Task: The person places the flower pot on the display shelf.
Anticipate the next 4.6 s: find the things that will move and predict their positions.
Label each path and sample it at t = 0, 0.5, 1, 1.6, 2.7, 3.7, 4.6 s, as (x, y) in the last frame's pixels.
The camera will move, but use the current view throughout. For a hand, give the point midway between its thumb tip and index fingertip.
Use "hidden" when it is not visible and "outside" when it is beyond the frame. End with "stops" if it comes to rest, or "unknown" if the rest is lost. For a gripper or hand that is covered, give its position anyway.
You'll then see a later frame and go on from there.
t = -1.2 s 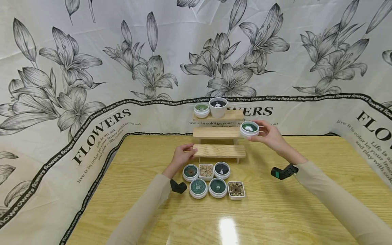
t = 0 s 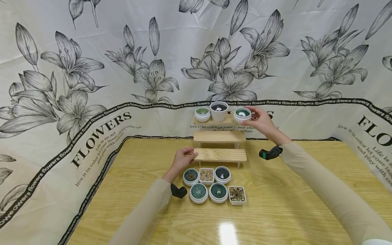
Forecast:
right hand: (248, 114) (245, 113) (245, 113) (244, 112) (253, 113) (254, 136) (254, 161)

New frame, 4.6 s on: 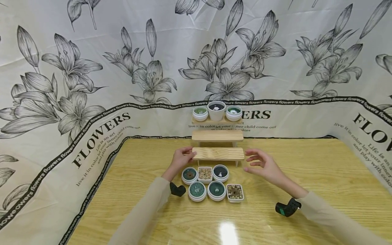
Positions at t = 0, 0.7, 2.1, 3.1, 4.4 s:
square white pot with brown pebbles: (235, 193) (235, 193) (235, 193) (234, 193) (234, 176)
right hand: (251, 159) (247, 174) (240, 190) (239, 192) (239, 176)

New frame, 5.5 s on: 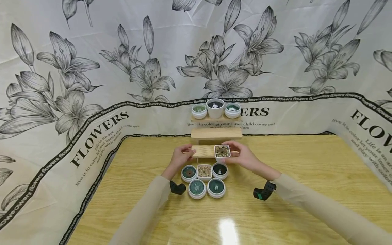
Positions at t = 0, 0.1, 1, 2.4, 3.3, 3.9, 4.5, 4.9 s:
square white pot with brown pebbles: (222, 152) (221, 151) (210, 139) (201, 129) stops
right hand: (228, 152) (227, 150) (216, 138) (209, 127) (208, 127) (209, 127) (214, 131) (221, 137)

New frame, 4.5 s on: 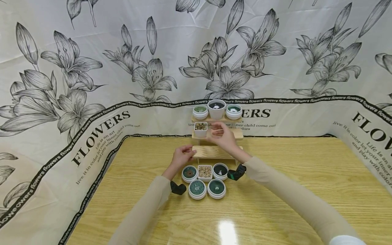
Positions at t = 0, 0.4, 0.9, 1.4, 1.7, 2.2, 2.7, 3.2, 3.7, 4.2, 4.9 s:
round white pot with dark navy top: (220, 171) (220, 171) (220, 171) (220, 171) (220, 171) (220, 171) (220, 171) (221, 172) (222, 172) (222, 172) (229, 171)
right hand: (215, 131) (222, 138) (231, 154) (237, 166) (237, 169) (234, 170) (231, 171) (227, 171) (228, 171) (228, 172) (235, 171)

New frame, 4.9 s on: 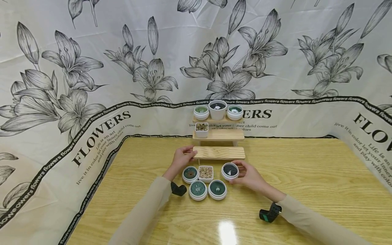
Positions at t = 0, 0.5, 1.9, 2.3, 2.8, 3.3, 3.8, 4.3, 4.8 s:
round white pot with dark navy top: (230, 171) (231, 166) (225, 145) (222, 138) (219, 134) (219, 132) stops
right hand: (236, 172) (238, 167) (232, 144) (229, 138) (226, 134) (226, 131) stops

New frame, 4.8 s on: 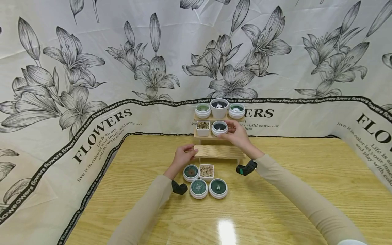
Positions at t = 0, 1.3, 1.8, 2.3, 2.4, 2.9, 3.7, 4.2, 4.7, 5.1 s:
right hand: (228, 128) (233, 134) (235, 145) (234, 159) (233, 162) (231, 173) (226, 184) (224, 186) stops

